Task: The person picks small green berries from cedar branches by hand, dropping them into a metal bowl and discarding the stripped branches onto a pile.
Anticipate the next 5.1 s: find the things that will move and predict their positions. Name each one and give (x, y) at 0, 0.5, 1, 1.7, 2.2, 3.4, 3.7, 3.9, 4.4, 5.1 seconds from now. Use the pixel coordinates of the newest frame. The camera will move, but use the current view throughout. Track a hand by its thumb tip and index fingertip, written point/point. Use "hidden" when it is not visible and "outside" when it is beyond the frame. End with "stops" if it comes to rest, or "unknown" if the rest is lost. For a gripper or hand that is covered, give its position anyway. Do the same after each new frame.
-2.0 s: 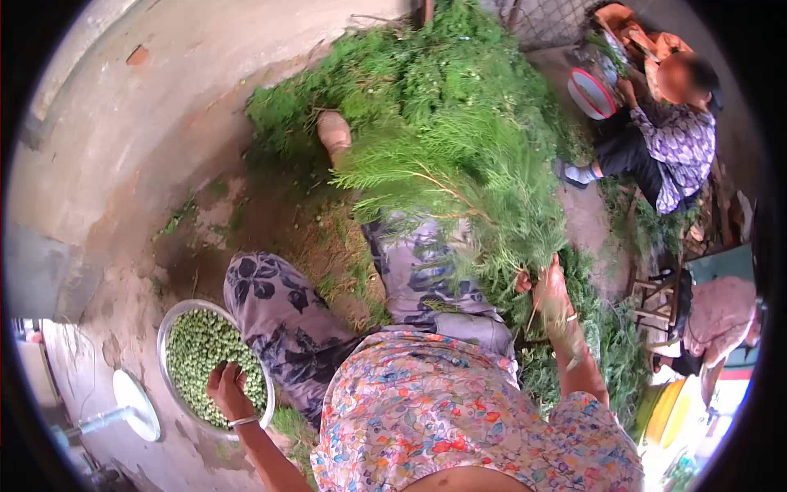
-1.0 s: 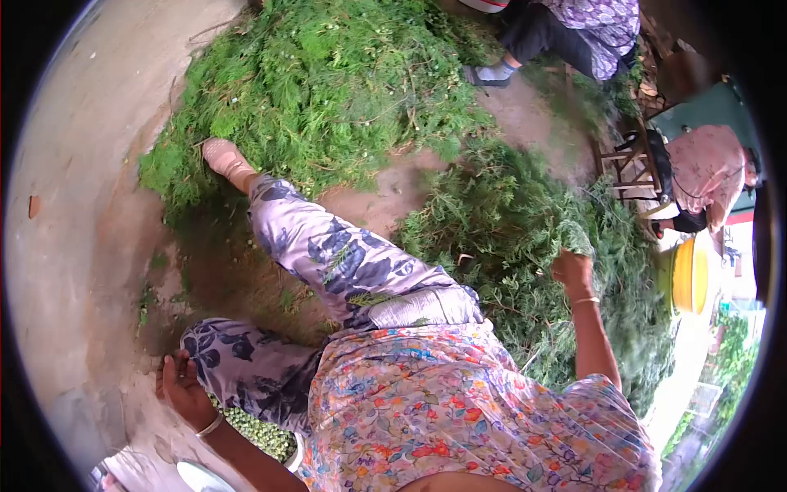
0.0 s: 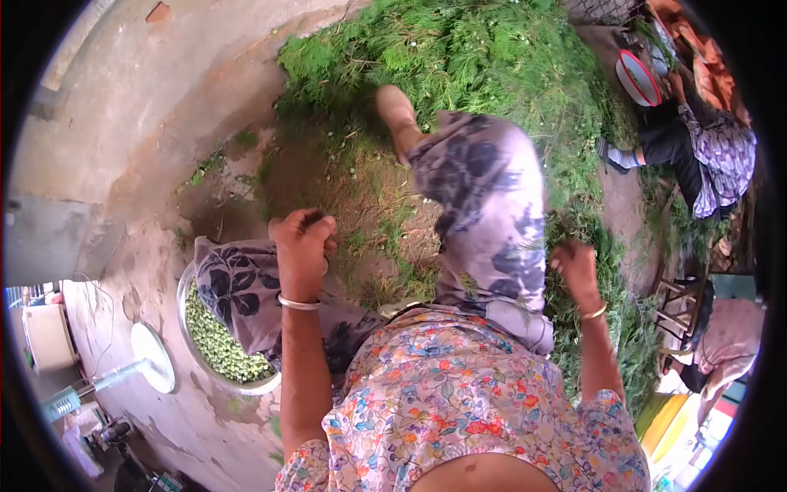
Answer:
green berries with leaf bits: hidden hidden hidden hidden hidden (452, 87) (445, 93) (444, 95) (437, 100) (394, 135)
left hand: (328, 219)/(328, 217) (393, 197)/(390, 192) (413, 211)/(413, 207) (433, 204)/(434, 193) (386, 184)/(386, 183) (387, 254)/(383, 246) (375, 241)/(374, 240) (396, 232)/(397, 229) (404, 220)/(405, 219) (381, 128)/(399, 122)
right hand: (556, 252)/(553, 252) (522, 193)/(518, 195) (463, 170)/(465, 173) (447, 159)/(448, 161) (450, 160)/(450, 162) (452, 77)/(453, 82) (441, 86)/(446, 91) (443, 87)/(447, 91) (439, 98)/(436, 95) (408, 129)/(404, 110)

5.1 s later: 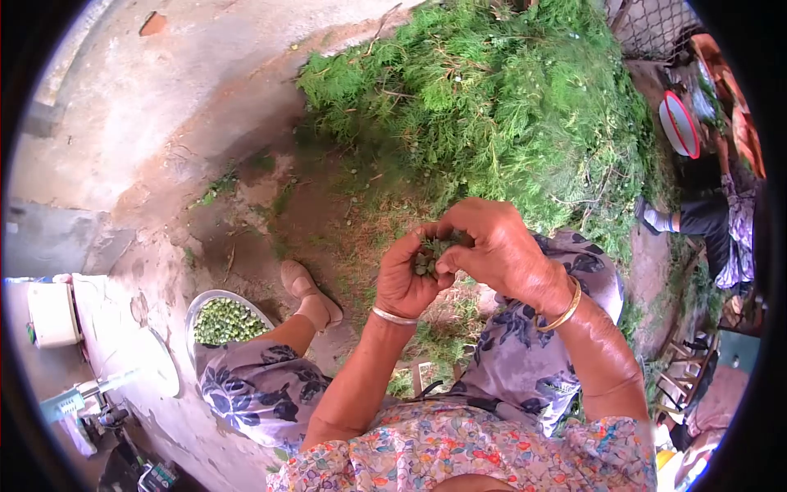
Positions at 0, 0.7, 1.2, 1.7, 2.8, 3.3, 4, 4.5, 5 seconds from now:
forked cedar branch with berries: hidden hidden hidden hidden (615, 173) (627, 154) (586, 146) (576, 135) (559, 116)
cedar branch with curved stem: hidden hidden hidden (523, 141) (560, 165) (500, 109) (448, 110) (448, 110) hidden
green berries with leaf bits: (430, 255) (314, 297) hidden hidden hidden hidden hidden hidden hidden
left hand: (415, 237)/(437, 227) (308, 269)/(307, 268) (183, 340)/(187, 348) (301, 212)/(290, 199) (559, 142)/(551, 139) (489, 76)/(483, 67) (305, 162)/(303, 135) (522, 194)/(512, 176) (468, 155)/(459, 152)
right hand: (449, 256)/(447, 228) (454, 261)/(453, 257) (474, 272)/(471, 269) (460, 276)/(456, 269) (527, 276)/(522, 269) (516, 276)/(511, 264) (487, 274)/(479, 262) (504, 262)/(502, 253) (498, 256)/(493, 248)

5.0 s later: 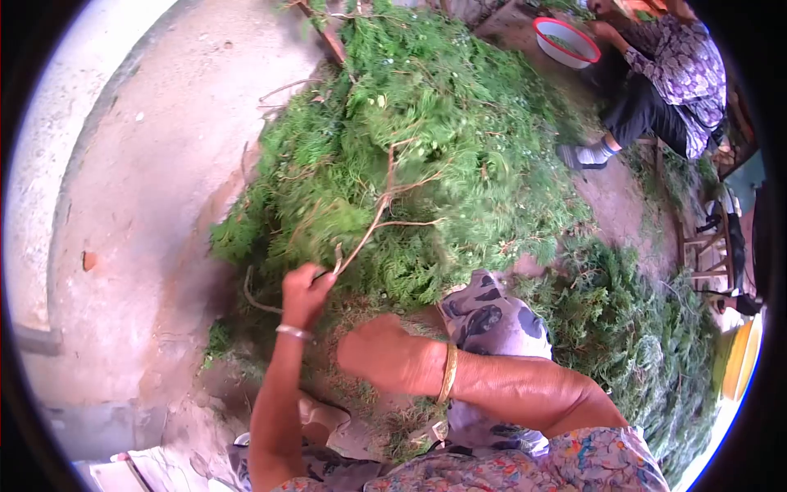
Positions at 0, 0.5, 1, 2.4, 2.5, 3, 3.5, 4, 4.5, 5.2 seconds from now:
forked cedar branch with berries: (391, 178) (233, 280) (247, 276) (295, 272) (295, 272) (295, 272) (298, 251) (232, 262) (241, 291) (228, 312)
small cedar sprig: hidden hidden (235, 346) (253, 357) (267, 359) hidden hidden hidden hidden hidden
handful of green berries: hidden hidden hidden hidden hidden hidden hidden (164, 271) (199, 334) (210, 366)
left hand: (330, 276)/(324, 278) (254, 364)/(257, 361) (258, 374)/(249, 366) (248, 368)/(262, 365) (262, 371)/(276, 368) (392, 386)/(384, 372) (307, 273)/(317, 275) (259, 351)/(255, 351) (317, 385)/(303, 384) (215, 377)/(196, 374)
right hand: (373, 365)/(367, 359) (316, 358)/(322, 344) (261, 353)/(280, 353) (258, 344)/(265, 330) (266, 335)/(275, 324) (294, 319)/(302, 313) (300, 316)/(302, 301) (271, 342)/(282, 327) (258, 354)/(259, 343) (262, 364)/(266, 361)

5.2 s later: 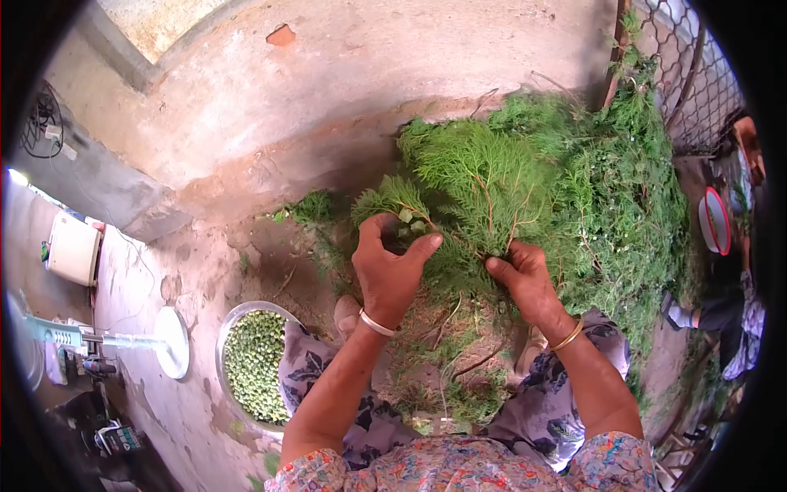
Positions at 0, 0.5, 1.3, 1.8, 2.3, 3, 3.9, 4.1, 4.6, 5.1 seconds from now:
forked cedar branch with berries: (473, 197) (469, 202) (459, 212) (457, 205) (497, 204) (500, 255) (463, 238) (475, 232) (474, 268) (484, 283)
handful of green berries: (411, 223) (405, 230) hidden hidden (378, 250) hidden hidden hidden hidden hidden
left hand: (431, 236)/(399, 217) (423, 235)/(401, 219) (397, 242)/(402, 238) (385, 229)/(380, 226) (371, 226)/(381, 231) (458, 261)/(452, 248) (470, 302)/(470, 295) (475, 296)/(475, 282) (474, 277)/(473, 259) (467, 289)/(470, 268)
right hand: (487, 262)/(487, 263) (483, 272)/(493, 278) (491, 265)/(513, 273) (492, 261)/(515, 270) (513, 260)/(524, 262) (496, 280)/(500, 249) (518, 250)/(519, 248) (521, 254)/(524, 240) (495, 279)/(492, 258) (493, 294)/(490, 270)

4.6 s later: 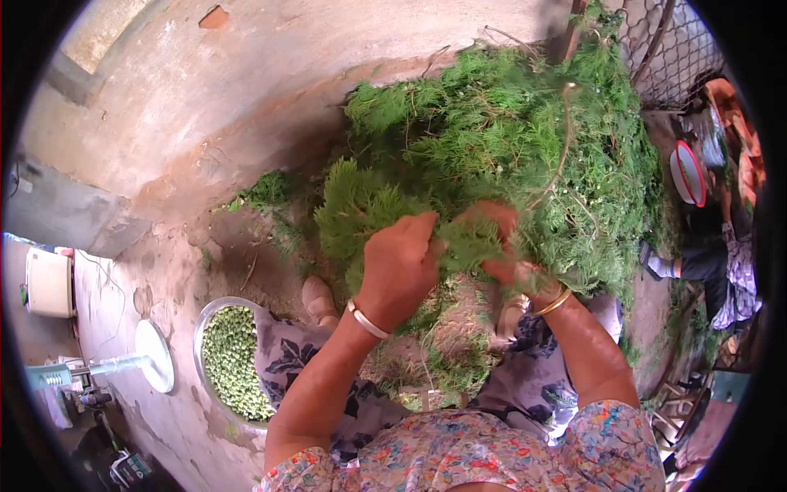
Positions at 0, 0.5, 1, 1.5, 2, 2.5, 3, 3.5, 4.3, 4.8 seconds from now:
forked cedar branch with berries: (437, 234) (451, 249) (442, 238) (445, 247) (453, 256) (456, 252) (457, 255) (447, 240) (441, 200) (450, 231)
left hand: (438, 244)/(433, 224) (432, 258)/(431, 234) (389, 211)/(398, 210) (439, 254)/(437, 243) (439, 250)/(440, 244) (397, 224)/(405, 225) (441, 268)/(439, 256) (405, 241)/(405, 232) (460, 249)/(455, 242) (423, 224)/(434, 223)
right hand: (462, 244)/(456, 221) (461, 261)/(455, 235) (483, 234)/(471, 209) (477, 251)/(465, 226) (506, 244)/(484, 215) (499, 242)/(484, 205) (511, 237)/(490, 205) (475, 241)/(476, 206) (479, 208)/(487, 182) (482, 234)/(478, 205)

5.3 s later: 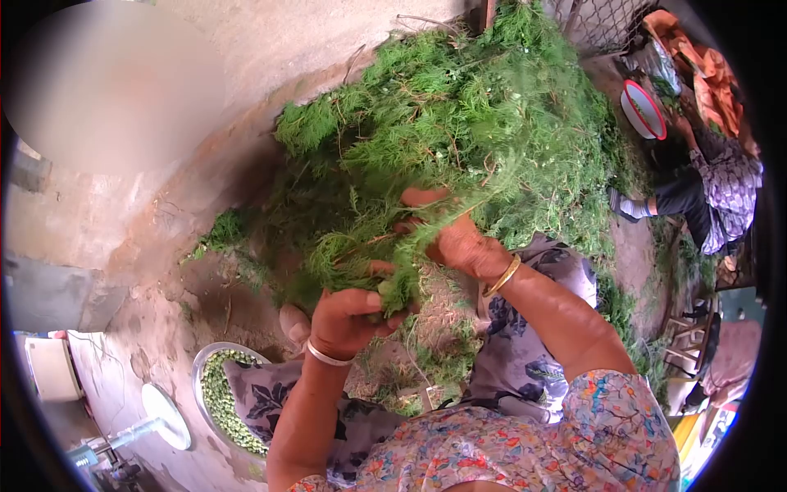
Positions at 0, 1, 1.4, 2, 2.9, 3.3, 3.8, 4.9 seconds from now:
forked cedar branch with berries: (393, 240) (380, 262) (383, 289) (376, 260) (385, 241) (374, 249) (379, 259) (382, 252)
handful of green berries: hidden (330, 255) (378, 242) hidden hidden hidden (353, 267) (355, 283)
left hand: (369, 290)/(397, 271) (325, 216)/(338, 216) (371, 209)/(389, 196) (397, 249)/(403, 253) (355, 240)/(351, 232) (366, 251)/(359, 238) (351, 241)/(358, 245) (366, 250)/(363, 240)
right hand: (409, 239)/(397, 207) (403, 284)/(393, 273) (402, 333)/(400, 328) (389, 252)/(383, 227) (389, 225)/(398, 235) (389, 240)/(395, 248) (390, 247)/(406, 257) (398, 227)/(414, 233)

